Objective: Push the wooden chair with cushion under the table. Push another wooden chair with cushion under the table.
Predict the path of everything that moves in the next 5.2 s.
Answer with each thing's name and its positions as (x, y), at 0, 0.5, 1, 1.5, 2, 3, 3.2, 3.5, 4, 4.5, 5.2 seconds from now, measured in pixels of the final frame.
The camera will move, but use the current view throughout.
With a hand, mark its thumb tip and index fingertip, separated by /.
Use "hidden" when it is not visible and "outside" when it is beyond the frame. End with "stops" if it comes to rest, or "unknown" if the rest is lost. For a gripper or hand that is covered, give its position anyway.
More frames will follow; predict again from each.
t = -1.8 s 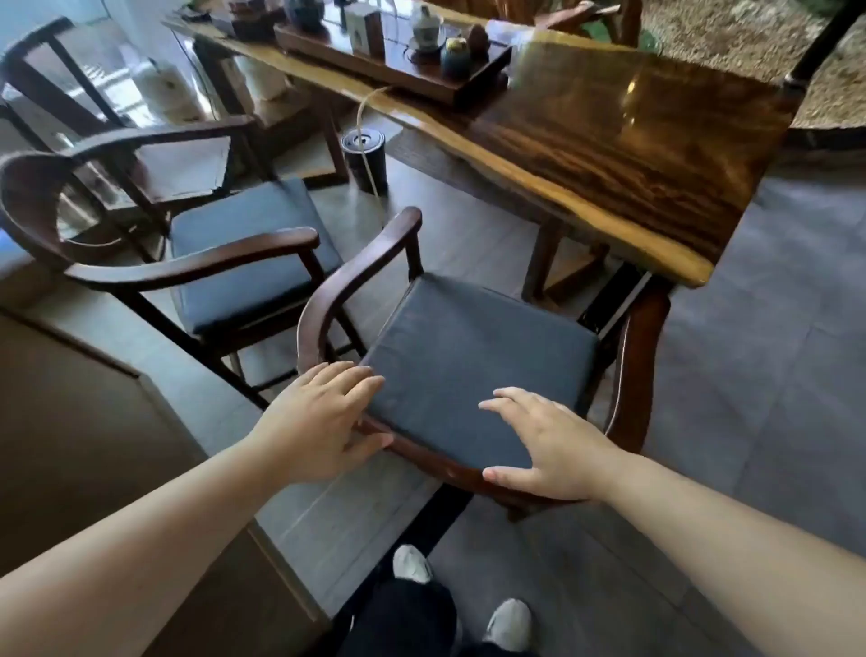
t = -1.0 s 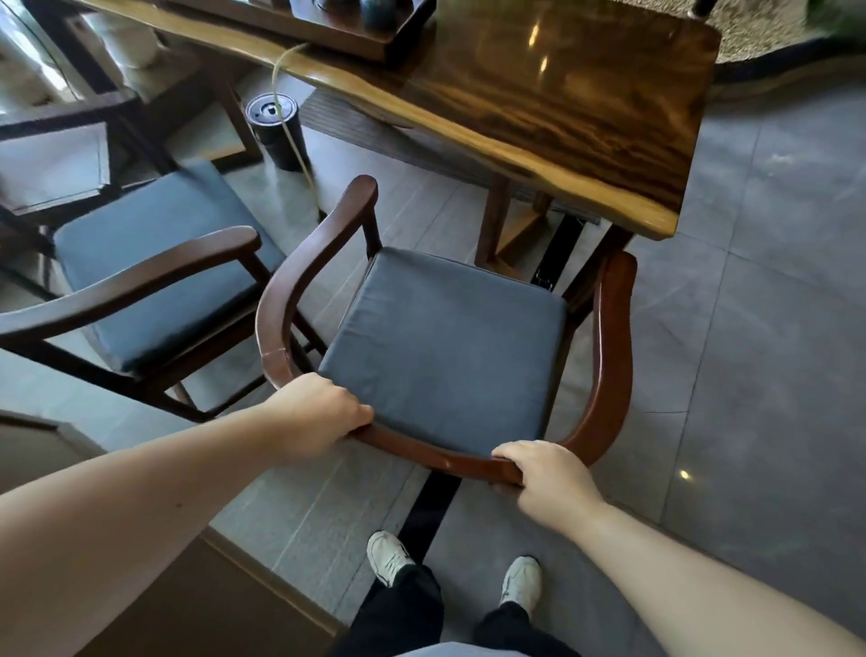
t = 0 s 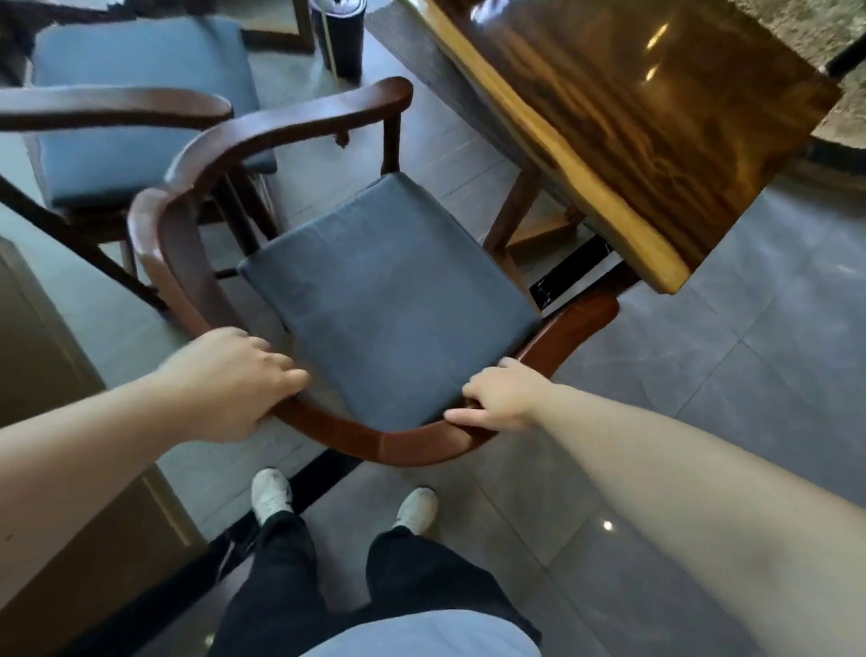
wooden armchair with blue cushion: (390, 298) (431, 302) (426, 283) (374, 256) (384, 219) (250, 72) stops
wooden armchair with blue cushion: (146, 108) (146, 108) (146, 108) (146, 108) (146, 108) (146, 108) (146, 108) (146, 108) (146, 108) (137, 96) (182, 89)
left hand: (275, 410)/(296, 396) (362, 420)/(361, 413) (291, 390)/(338, 330) (237, 311)/(270, 317) (242, 229)/(266, 229) (187, 184)/(227, 133) (125, 136)/(140, 73) (4, 86)/outside outside outside (3, 94)/(1, 83)
right hand: (444, 417)/(478, 408) (510, 376)/(534, 390) (421, 358)/(426, 354) (349, 420)/(353, 380) (320, 332)/(333, 310) (225, 226)/(265, 170) (192, 153)/(220, 90) (131, 105)/(133, 38) (24, 109)/(24, 58) (26, 130)/(22, 106) (175, 129)/(180, 113)

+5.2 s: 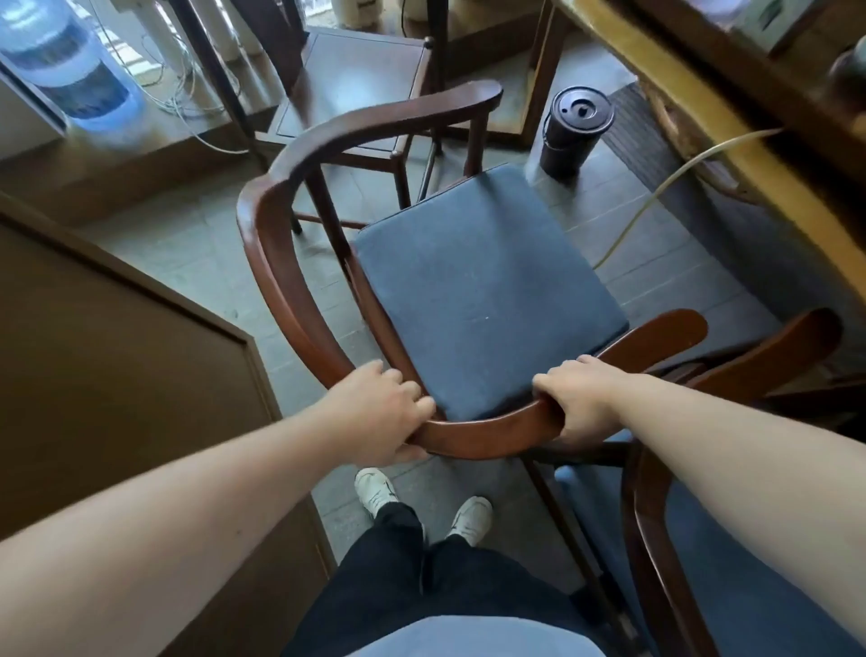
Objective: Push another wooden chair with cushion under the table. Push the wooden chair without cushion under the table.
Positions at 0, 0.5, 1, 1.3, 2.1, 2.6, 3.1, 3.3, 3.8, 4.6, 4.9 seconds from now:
wooden armchair with blue cushion: (487, 291) (477, 272) (463, 265) (489, 263) (535, 239) (541, 223) (531, 222) stops
left hand: (428, 444)/(413, 409) (266, 337)/(311, 289) (301, 297)/(305, 279) (327, 328)/(337, 302) (367, 268)/(385, 241) (415, 229)/(429, 208) (415, 250)/(454, 211) (412, 194)/(430, 149) (284, 68)/(292, 5) outside outside
right hand: (554, 441)/(546, 401) (383, 442)/(399, 385) (418, 449)/(429, 431) (488, 455)/(495, 434) (496, 396)/(516, 392) (498, 375)/(517, 366) (481, 352)/(507, 299) (475, 260)/(500, 207) (361, 106)/(371, 28) outside outside

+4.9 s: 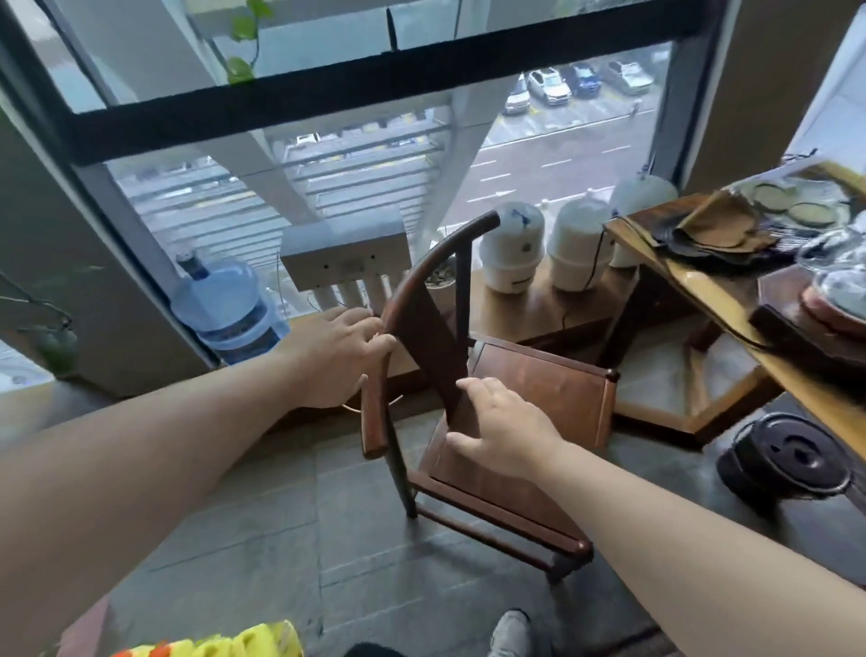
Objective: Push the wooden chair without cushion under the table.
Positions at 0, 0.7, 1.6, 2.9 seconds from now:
wooden chair without cushion: (521, 427) (517, 429) (586, 471) (597, 471)
left hand: (368, 376)/(392, 339) (380, 361)/(389, 366) (507, 561)/(522, 538) (479, 391)/(481, 396)
right hand: (447, 431)/(459, 378) (355, 412)/(374, 400) outside/(551, 607) (526, 548)/(536, 546)

